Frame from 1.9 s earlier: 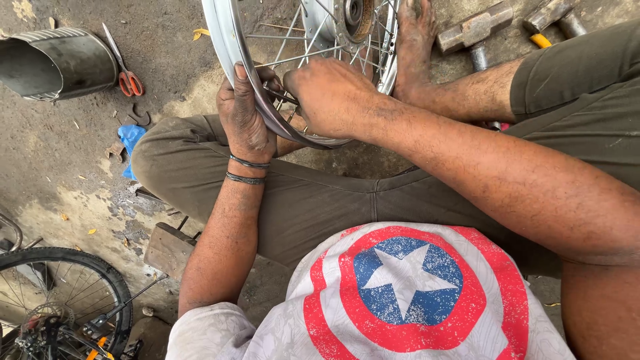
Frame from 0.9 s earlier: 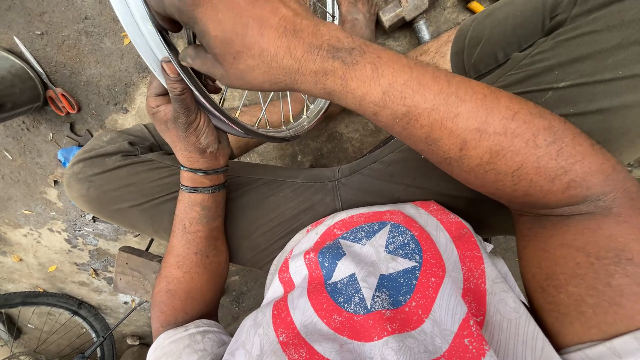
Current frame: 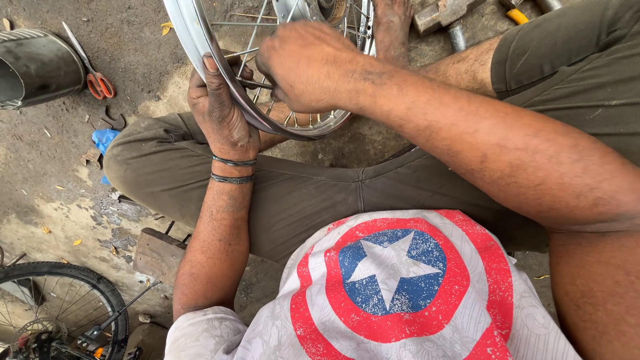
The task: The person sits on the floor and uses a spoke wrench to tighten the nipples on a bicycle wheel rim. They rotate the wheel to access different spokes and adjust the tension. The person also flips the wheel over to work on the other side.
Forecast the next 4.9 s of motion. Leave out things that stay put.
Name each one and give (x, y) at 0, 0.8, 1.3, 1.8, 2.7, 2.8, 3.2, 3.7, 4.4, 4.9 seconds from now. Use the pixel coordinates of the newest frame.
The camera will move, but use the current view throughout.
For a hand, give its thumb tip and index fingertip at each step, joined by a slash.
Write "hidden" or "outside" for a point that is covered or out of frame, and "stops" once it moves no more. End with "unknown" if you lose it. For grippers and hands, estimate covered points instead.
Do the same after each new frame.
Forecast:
small metal spoke wrench: (258, 84) (258, 88) (239, 56) (261, 70) (248, 74) (251, 80) (248, 70) (246, 72) (257, 86) (271, 113)
left hand: (208, 63)/(230, 61) (209, 65)/(234, 66) (214, 68)/(231, 69) (224, 63)/(248, 58) (188, 52)/(218, 28) (187, 55)/(223, 27) (194, 56)/(227, 38) (195, 62)/(230, 35) (196, 66)/(227, 47) (176, 55)/(217, 33)
right hand: (282, 90)/(284, 76) (289, 90)/(287, 80) (245, 54)/(250, 37) (292, 81)/(299, 70) (249, 73)/(244, 59) (252, 73)/(248, 63) (246, 66)/(246, 60) (251, 68)/(250, 64) (250, 75)/(243, 60) (266, 105)/(246, 88)

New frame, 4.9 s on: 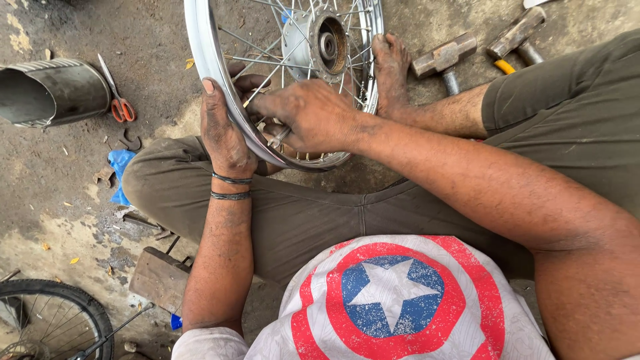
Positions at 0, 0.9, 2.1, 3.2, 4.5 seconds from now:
silver spoked wheel rim: (290, 55) (273, 62) (278, 61) (281, 68) (274, 68)
small metal spoke wrench: (281, 136) (272, 95) (252, 118) (254, 129) (260, 138)
left hand: (202, 82)/(238, 63) (183, 96)/(208, 73) (197, 102)/(223, 84) (209, 110)/(235, 102) (189, 100)/(233, 83)
right hand: (277, 128)/(260, 113) (267, 99)/(251, 81) (250, 115)/(247, 110) (252, 128)/(244, 121) (267, 122)/(254, 116)

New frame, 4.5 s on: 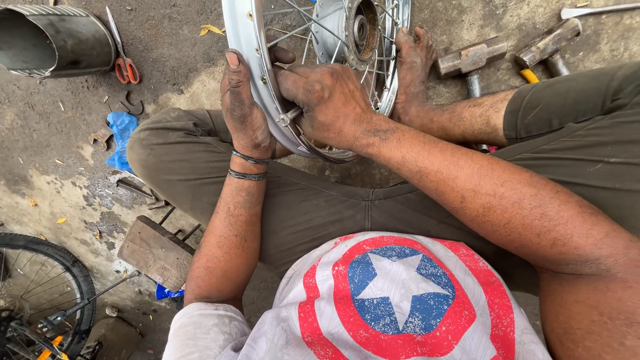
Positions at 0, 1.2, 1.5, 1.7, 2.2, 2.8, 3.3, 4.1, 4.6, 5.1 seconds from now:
silver spoked wheel rim: (320, 42) (317, 34) (315, 37) (317, 43) (316, 39) (312, 41) (316, 38) (321, 54) (332, 52) (338, 46)
small metal spoke wrench: (290, 115) (293, 93) (289, 92) (296, 100) (286, 70) (295, 98) (297, 137) (301, 106) (308, 122) (313, 31)
left hand: (228, 62)/(272, 51) (258, 86)/(286, 71) (256, 83)/(287, 68) (264, 83)/(291, 63) (260, 83)/(289, 67) (255, 85)/(290, 76) (258, 90)/(295, 78) (257, 94)/(298, 84) (269, 87)/(307, 88) (289, 84)/(312, 88)
right hand: (300, 99)/(288, 91) (312, 85)/(306, 80) (295, 87)/(293, 83) (309, 99)/(318, 95) (294, 66)/(303, 58) (304, 90)/(321, 90) (303, 157)/(328, 157) (317, 110)/(342, 119) (311, 140)/(336, 141) (308, 48)/(321, 34)

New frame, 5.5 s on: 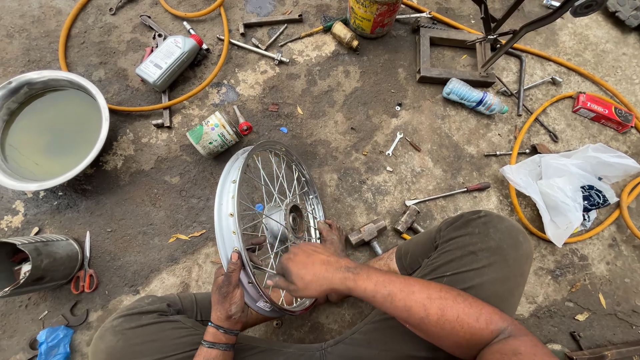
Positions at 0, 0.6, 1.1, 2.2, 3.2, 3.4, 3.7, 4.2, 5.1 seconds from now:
silver spoked wheel rim: (270, 227) (268, 233) (274, 237) (267, 242) (263, 250) (263, 251) (263, 250) (268, 248) (276, 253)
small metal spoke wrench: (265, 270) (269, 229) (277, 233) (281, 268) (246, 270) (242, 294) (243, 262) (244, 268) (257, 272)
left hand: (235, 253)/(257, 249) (245, 255)/(267, 261) (252, 259)/(272, 255) (240, 280)/(255, 275) (216, 277)/(226, 280) (214, 277)/(227, 276) (220, 281)/(228, 280) (226, 284)/(231, 279) (227, 281)/(237, 280)
right hand: (268, 284)/(293, 283) (259, 233)/(276, 233) (262, 237)/(274, 238) (297, 276)/(295, 267) (249, 269)/(254, 264) (257, 295)/(257, 288) (242, 259)/(245, 254) (251, 268)/(253, 260) (262, 274)/(264, 266)

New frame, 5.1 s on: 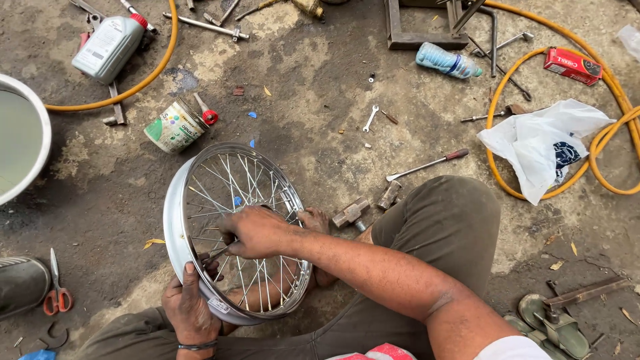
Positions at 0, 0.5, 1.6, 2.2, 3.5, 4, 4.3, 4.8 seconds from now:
silver spoked wheel rim: (240, 232) (236, 236) (236, 240) (234, 241) (231, 238) stops
small metal spoke wrench: (220, 253) (207, 245) (216, 256) (213, 264) (216, 266) (205, 252) (216, 283) (212, 263)
left hand: (190, 266)/(201, 263) (192, 269)/(205, 265) (190, 272)/(199, 269) (182, 277)/(192, 272) (185, 275)/(198, 270) (189, 277)/(197, 272) stops
right hand: (227, 254)/(228, 246) (202, 248)/(203, 239) (220, 260)/(221, 248) (225, 260)/(225, 250) (230, 268)/(234, 257) (202, 258)/(204, 245) (227, 290)/(234, 280) (218, 264)/(226, 254)

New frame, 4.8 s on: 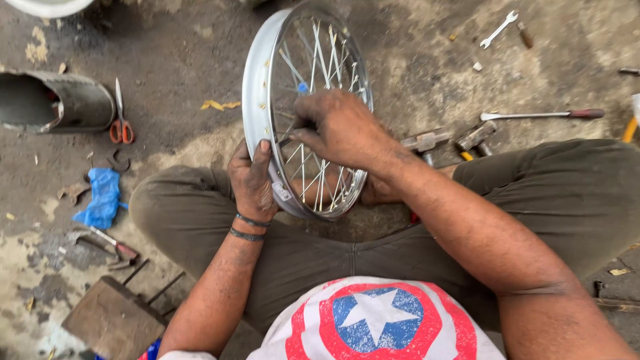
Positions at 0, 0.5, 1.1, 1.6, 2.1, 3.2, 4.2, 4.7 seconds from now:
silver spoked wheel rim: (308, 108) (302, 109) (306, 106) (305, 110) (306, 109) (288, 112) (293, 105) (277, 100)
small metal spoke wrench: (288, 133) (280, 134) (281, 147) (286, 131) (284, 149) (272, 129) (264, 111) (253, 117)
left hand: (261, 143)/(270, 140) (233, 137)/(257, 126) (250, 137)/(258, 133) (247, 136)/(259, 131) (250, 137)/(260, 139) (242, 139)/(249, 133) (268, 121)/(279, 112) (237, 129)/(247, 124)
right hand: (294, 137)/(304, 128) (297, 145)/(302, 139) (305, 146)/(317, 137) (301, 129)/(304, 121) (315, 149)/(319, 145) (294, 119)/(304, 105) (282, 132)/(264, 88) (278, 132)/(259, 98)

